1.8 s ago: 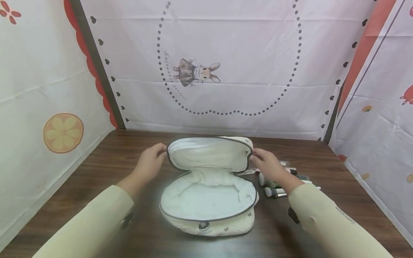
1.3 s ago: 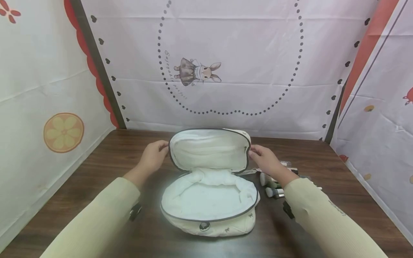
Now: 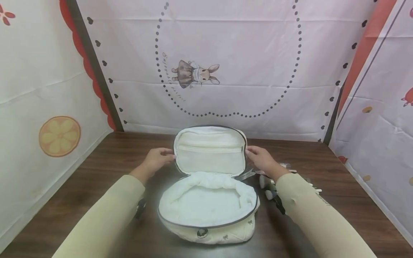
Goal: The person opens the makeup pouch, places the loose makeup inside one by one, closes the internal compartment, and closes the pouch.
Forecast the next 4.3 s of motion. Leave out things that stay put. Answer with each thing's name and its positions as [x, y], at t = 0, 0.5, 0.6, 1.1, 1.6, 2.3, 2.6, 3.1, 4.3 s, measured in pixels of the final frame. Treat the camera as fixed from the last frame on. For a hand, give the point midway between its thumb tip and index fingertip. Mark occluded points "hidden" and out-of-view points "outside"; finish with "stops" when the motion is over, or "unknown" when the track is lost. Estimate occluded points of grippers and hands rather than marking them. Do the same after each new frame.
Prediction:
cream makeup pouch: [208, 185] [209, 186] [209, 185] [210, 190] [212, 193] stops
left hand: [170, 155] [173, 156] [173, 156] [174, 160] [174, 164] stops
right hand: [243, 150] [243, 150] [243, 150] [243, 151] [244, 152] [252, 157] [258, 164] [267, 177] [286, 200]

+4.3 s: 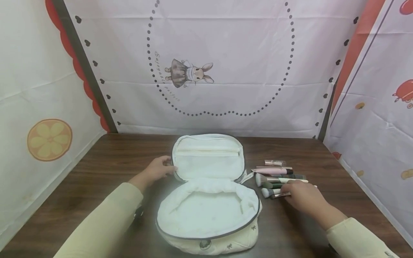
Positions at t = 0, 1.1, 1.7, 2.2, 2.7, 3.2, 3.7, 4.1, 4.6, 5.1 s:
thin white eyeshadow brush: [283, 194] [281, 190] [263, 162] [235, 148] [222, 140] [213, 137] [212, 136] [208, 146] [208, 149] [207, 154]
right hand: [282, 197] [278, 194] [253, 166] [227, 149] [213, 141] [204, 138] [202, 140] [201, 148] [202, 151] [203, 155]

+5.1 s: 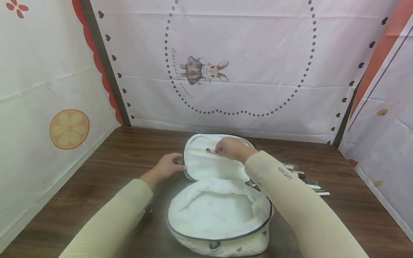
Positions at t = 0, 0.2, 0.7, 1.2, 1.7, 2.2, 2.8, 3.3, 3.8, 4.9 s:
thin white eyeshadow brush: [219, 153] [220, 154] [220, 159] [224, 166] stops
white-handled brush with gray and white bristles: [323, 193] [323, 193] [323, 193] [323, 193] [323, 193] [323, 193] [323, 193] [323, 193] [290, 196] [289, 188]
right hand: [214, 153] [214, 155] [211, 158] [213, 156] [231, 154] [254, 165] [271, 179] [284, 194] [290, 198] [285, 192]

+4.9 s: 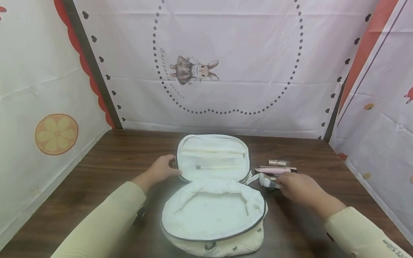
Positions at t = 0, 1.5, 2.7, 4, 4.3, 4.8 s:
white-handled brush with gray and white bristles: [281, 185] [237, 146] [216, 134] [215, 146] [215, 149] [214, 153]
right hand: [278, 188] [226, 148] [204, 136] [206, 146] [207, 149] [205, 154]

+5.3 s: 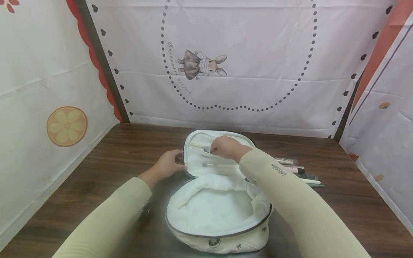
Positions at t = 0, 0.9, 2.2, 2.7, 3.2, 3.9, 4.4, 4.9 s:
white-handled brush with gray and white bristles: [219, 153] [221, 163] stops
green makeup brush: [316, 186] [316, 186] [316, 186] [316, 186] [316, 186] [291, 188] [291, 188] [289, 180]
right hand: [209, 154] [209, 150] [258, 163] [270, 176] [282, 186] [287, 188] [286, 190] [282, 183]

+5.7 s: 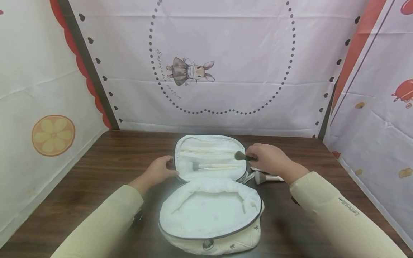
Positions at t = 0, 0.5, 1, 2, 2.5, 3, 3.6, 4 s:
green makeup brush: [254, 158] [237, 146] [223, 138] [210, 140] [208, 148] [210, 152] [212, 157] [212, 159]
right hand: [247, 162] [228, 148] [213, 140] [201, 142] [199, 148] [202, 153] [203, 158] [204, 159]

